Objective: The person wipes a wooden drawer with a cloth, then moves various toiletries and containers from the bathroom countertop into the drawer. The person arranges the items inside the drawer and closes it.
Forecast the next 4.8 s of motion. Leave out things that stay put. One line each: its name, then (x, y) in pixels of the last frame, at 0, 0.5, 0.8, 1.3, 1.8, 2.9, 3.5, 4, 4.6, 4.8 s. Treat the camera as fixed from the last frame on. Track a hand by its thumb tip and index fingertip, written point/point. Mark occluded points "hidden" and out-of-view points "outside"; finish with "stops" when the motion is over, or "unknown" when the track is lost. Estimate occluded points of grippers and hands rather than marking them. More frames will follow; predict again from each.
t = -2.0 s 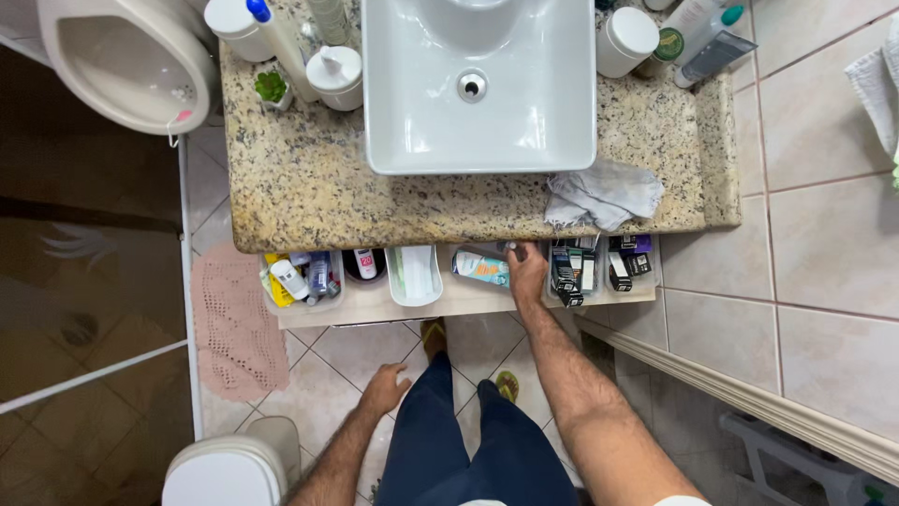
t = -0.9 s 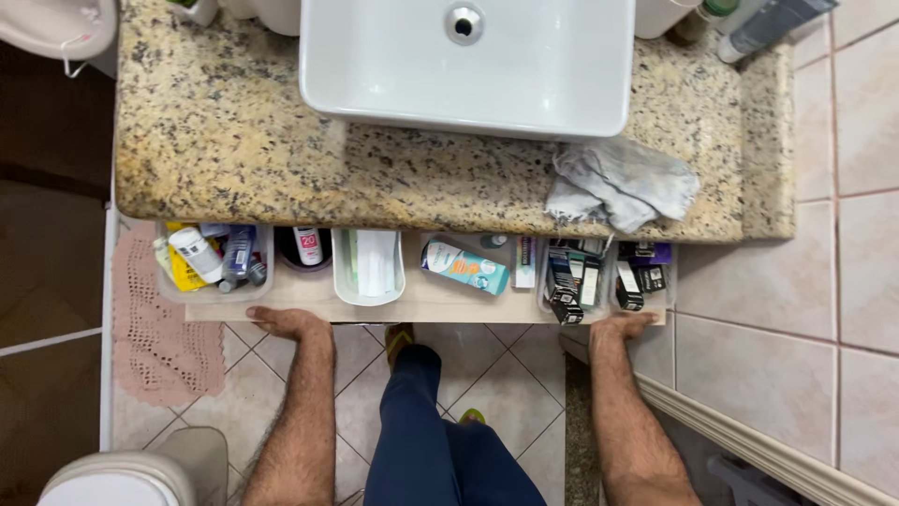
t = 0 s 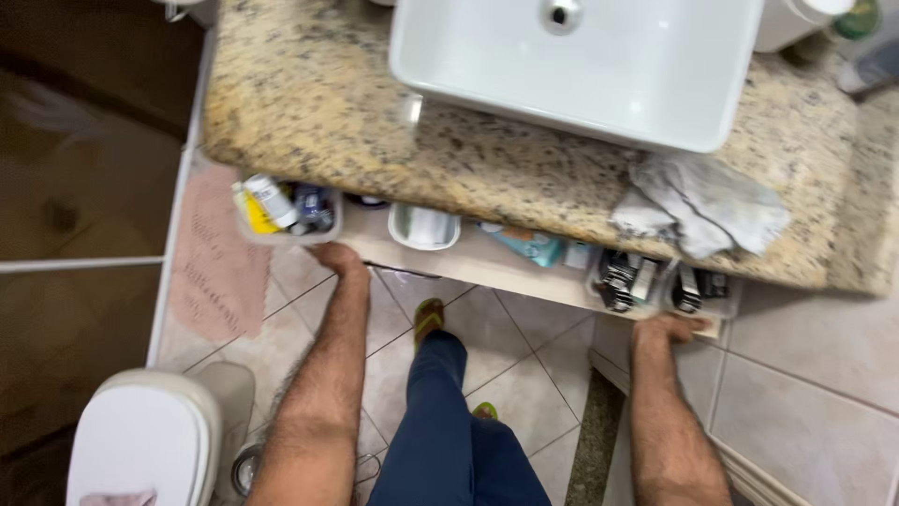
light wooden drawer: (472, 259) (486, 238) (497, 235) (509, 241) (480, 257) hidden hidden hidden hidden hidden
white-grey cleaning cloth: (700, 207) (700, 207) (700, 207) (700, 207) (700, 207) (700, 207) (700, 207) (700, 207) (677, 210) (623, 190)
clear plastic tub of toiletries with yellow packet: (287, 211) (273, 208) (284, 202) (296, 192) (296, 201) hidden hidden hidden hidden hidden
left hand: (308, 245)/(307, 250) (302, 211)/(240, 189) (308, 211)/(246, 182) (289, 189)/(230, 183) (278, 226)/(268, 227) (302, 144)/(289, 150) (288, 142)/(276, 143) (277, 142)/(266, 143) (386, 346)/(373, 341) (370, 371)/(361, 364)
right hand: (679, 304)/(691, 315) (662, 300)/(656, 301) (655, 297)/(655, 298) (642, 289)/(644, 288) (679, 300)/(670, 293) (679, 255)/(666, 243) (688, 239)/(672, 226) (683, 252)/(667, 241) (617, 230)/(696, 182) (570, 194)/(605, 172)

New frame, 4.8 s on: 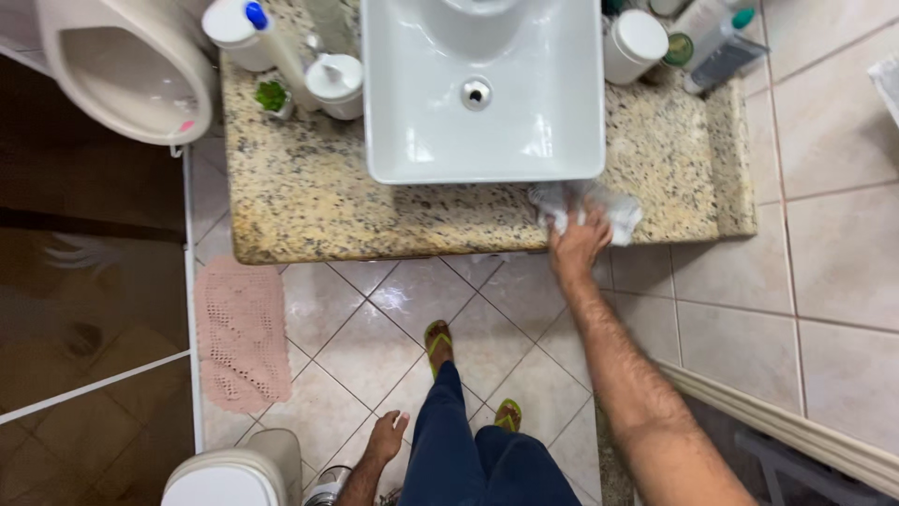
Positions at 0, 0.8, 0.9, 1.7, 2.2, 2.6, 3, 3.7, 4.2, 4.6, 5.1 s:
white-grey cleaning cloth: (586, 209) (338, 327) (396, 304) (330, 163) (288, 258) (360, 353) (360, 486) outside outside outside outside
left hand: (410, 405)/(400, 402) (264, 346)/(270, 331) (266, 288)/(261, 273) (314, 307)/(301, 284) (298, 280)/(260, 250) (361, 357)/(344, 340) (374, 494)/(352, 488) outside outside outside outside
right hand: (545, 221)/(567, 200) (350, 316)/(349, 323) (393, 315)/(393, 313) (347, 204)/(327, 167) (302, 267)/(292, 268) (522, 365)/(525, 355) (569, 483)/(574, 475) outside/(603, 497) outside/(513, 486) outside/(499, 484) outside

